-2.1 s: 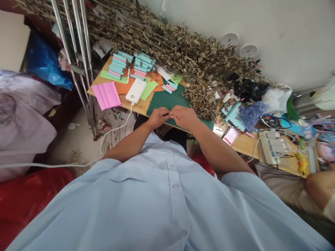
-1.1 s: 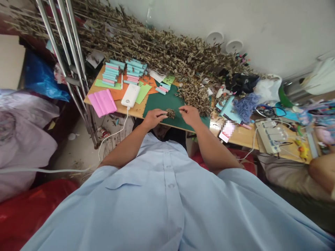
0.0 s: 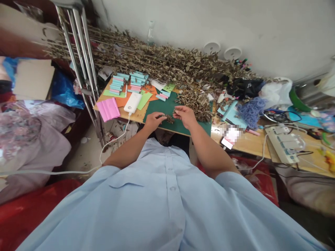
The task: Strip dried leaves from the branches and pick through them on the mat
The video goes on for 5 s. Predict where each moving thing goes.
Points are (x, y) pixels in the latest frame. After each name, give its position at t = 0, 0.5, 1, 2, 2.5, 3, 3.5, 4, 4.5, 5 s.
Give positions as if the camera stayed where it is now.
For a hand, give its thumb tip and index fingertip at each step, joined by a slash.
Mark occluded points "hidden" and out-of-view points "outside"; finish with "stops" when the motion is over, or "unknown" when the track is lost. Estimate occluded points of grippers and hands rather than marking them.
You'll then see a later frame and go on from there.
right hand: (173, 111)/(175, 109) (166, 115)/(164, 115) (167, 118)/(164, 120) (165, 119)/(166, 115) (166, 122)/(165, 117) (164, 120)/(166, 115) stops

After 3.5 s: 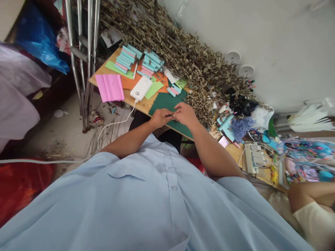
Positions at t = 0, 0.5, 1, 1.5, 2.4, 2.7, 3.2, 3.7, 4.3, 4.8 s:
right hand: (174, 117)/(174, 111) (172, 117)/(175, 111) (172, 118)/(175, 110) (172, 118)/(175, 111) (171, 116)/(174, 112) (172, 116)/(174, 113) (171, 118)/(174, 116) (172, 118)/(171, 113) (176, 118)/(171, 115) (174, 117)/(171, 117)

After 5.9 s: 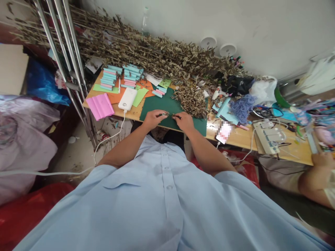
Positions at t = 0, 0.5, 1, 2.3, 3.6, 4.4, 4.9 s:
small clump of dried leaves: (170, 115) (174, 117) (174, 117) (163, 115) stops
left hand: (167, 117)/(167, 115) (174, 121)/(172, 124) (171, 119)/(171, 118) (166, 118)/(166, 119) (164, 118)/(164, 120) (164, 118)/(162, 121) (164, 118)/(164, 119)
right hand: (175, 117)/(174, 116) (176, 118)/(171, 115) (176, 114)/(177, 112) (164, 116)/(165, 117) (164, 117)/(164, 117) (163, 117)/(159, 114) (165, 118)/(163, 120)

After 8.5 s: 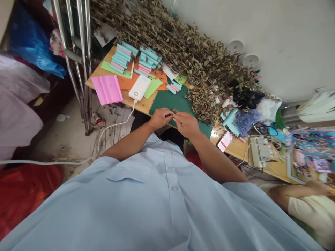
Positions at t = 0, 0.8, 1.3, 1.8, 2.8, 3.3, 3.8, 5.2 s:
right hand: (175, 119)/(170, 116) (178, 114)/(174, 113) (172, 117)/(171, 117) (180, 118)/(180, 114) (177, 115)/(173, 116) (177, 116)/(174, 117) (176, 116)/(173, 118) (175, 118)/(177, 111)

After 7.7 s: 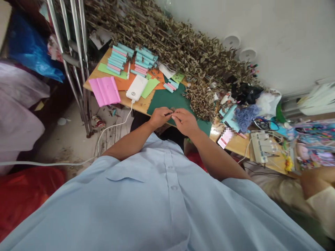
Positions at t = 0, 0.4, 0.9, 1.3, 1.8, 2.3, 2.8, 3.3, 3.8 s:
right hand: (173, 118)/(170, 117) (171, 116)/(170, 116) (174, 116)/(170, 117) (176, 112)/(174, 115) (177, 111)/(176, 106) (174, 113)/(173, 112) (180, 111)/(179, 110) (173, 111)/(171, 112) (174, 112)/(171, 112)

